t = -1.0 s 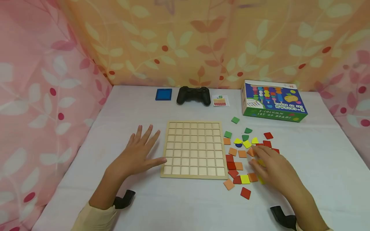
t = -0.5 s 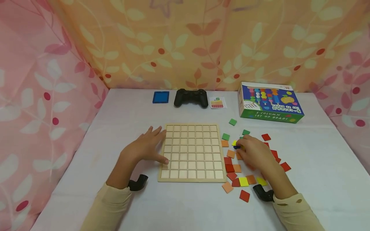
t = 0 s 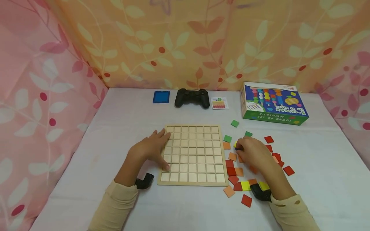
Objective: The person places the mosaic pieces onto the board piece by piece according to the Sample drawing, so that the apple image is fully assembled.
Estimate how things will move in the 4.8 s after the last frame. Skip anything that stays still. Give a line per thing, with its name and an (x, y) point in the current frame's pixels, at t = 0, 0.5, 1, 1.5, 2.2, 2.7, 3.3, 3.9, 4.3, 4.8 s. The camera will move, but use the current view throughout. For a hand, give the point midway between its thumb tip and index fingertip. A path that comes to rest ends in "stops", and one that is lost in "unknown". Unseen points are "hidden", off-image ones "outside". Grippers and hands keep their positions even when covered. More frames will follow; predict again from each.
blue semicircle tile: (239, 148) (233, 143) (214, 140) (191, 139) (187, 142) (183, 144) (182, 143) (183, 141) (183, 139) (184, 137)
right hand: (236, 152) (230, 146) (210, 141) (189, 140) (180, 140) (182, 146) (181, 144) (180, 138) (180, 137) (182, 140)

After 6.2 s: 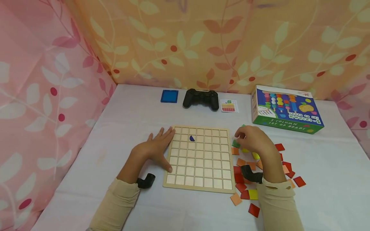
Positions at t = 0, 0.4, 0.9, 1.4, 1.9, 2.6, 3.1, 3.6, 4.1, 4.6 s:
green quarter-circle tile: hidden hidden (254, 141) (241, 138) (228, 134) (199, 132) stops
green square tile: (244, 128) (244, 128) (244, 128) (244, 128) (244, 128) (244, 128) (244, 128) (244, 128) (239, 127) (209, 131)
right hand: (235, 139) (251, 131) (257, 143) (252, 141) (228, 132) (200, 130) (202, 134) (247, 127) (240, 129) (211, 132)

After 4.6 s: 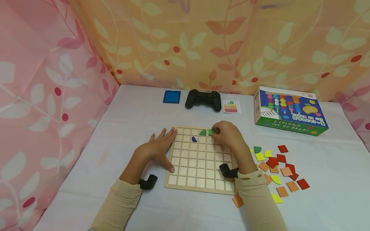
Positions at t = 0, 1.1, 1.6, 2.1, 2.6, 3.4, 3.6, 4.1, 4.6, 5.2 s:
green square tile: hidden (236, 145) (235, 139) (211, 136) (201, 139) stops
green quarter-circle tile: (257, 150) (257, 150) (257, 150) (257, 150) (257, 150) (257, 150) (256, 150) (253, 142) (252, 140) (221, 134)
right hand: (213, 133) (237, 147) (237, 139) (213, 135) (202, 139) (255, 148) (256, 153) (254, 146) (253, 141) (223, 133)

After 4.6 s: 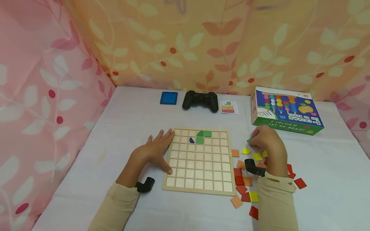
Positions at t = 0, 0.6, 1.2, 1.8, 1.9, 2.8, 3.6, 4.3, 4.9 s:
green quarter-circle tile: (249, 141) (218, 134) (207, 140) stops
yellow quarter-circle tile: (246, 151) hidden hidden hidden hidden (244, 150) (239, 140) (204, 136) (174, 145)
right hand: (250, 142) (220, 133) (208, 139) (214, 136) (221, 136) (245, 154) (237, 143) (201, 135) (175, 144)

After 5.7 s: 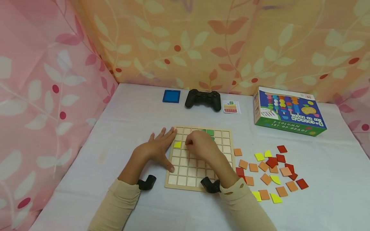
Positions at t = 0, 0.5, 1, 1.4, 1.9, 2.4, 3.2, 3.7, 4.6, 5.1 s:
yellow square tile: (260, 157) (259, 156) (259, 155) (260, 154) (240, 147) (210, 145) (184, 145) stops
yellow quarter-circle tile: (268, 154) (268, 154) (268, 154) (268, 154) (268, 154) (268, 154) (268, 154) (268, 154) (253, 147) (245, 144)
right hand: (186, 147) (246, 154) (257, 159) (258, 157) (239, 147) (210, 146) (186, 144) (195, 154) (261, 149) (243, 141)

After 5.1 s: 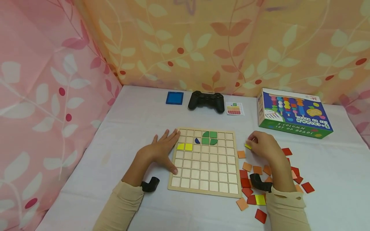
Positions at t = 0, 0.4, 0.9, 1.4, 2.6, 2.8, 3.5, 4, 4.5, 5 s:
yellow quarter-circle tile: (249, 146) (234, 141) (203, 143) (195, 147) stops
yellow square tile: (260, 200) (260, 200) (260, 200) (260, 200) (260, 200) (260, 200) (262, 197) (264, 195) (266, 188) (268, 181)
right hand: (247, 143) (235, 140) (204, 142) (196, 147) (193, 145) (192, 147) (216, 180) (245, 211) (250, 197) (276, 206)

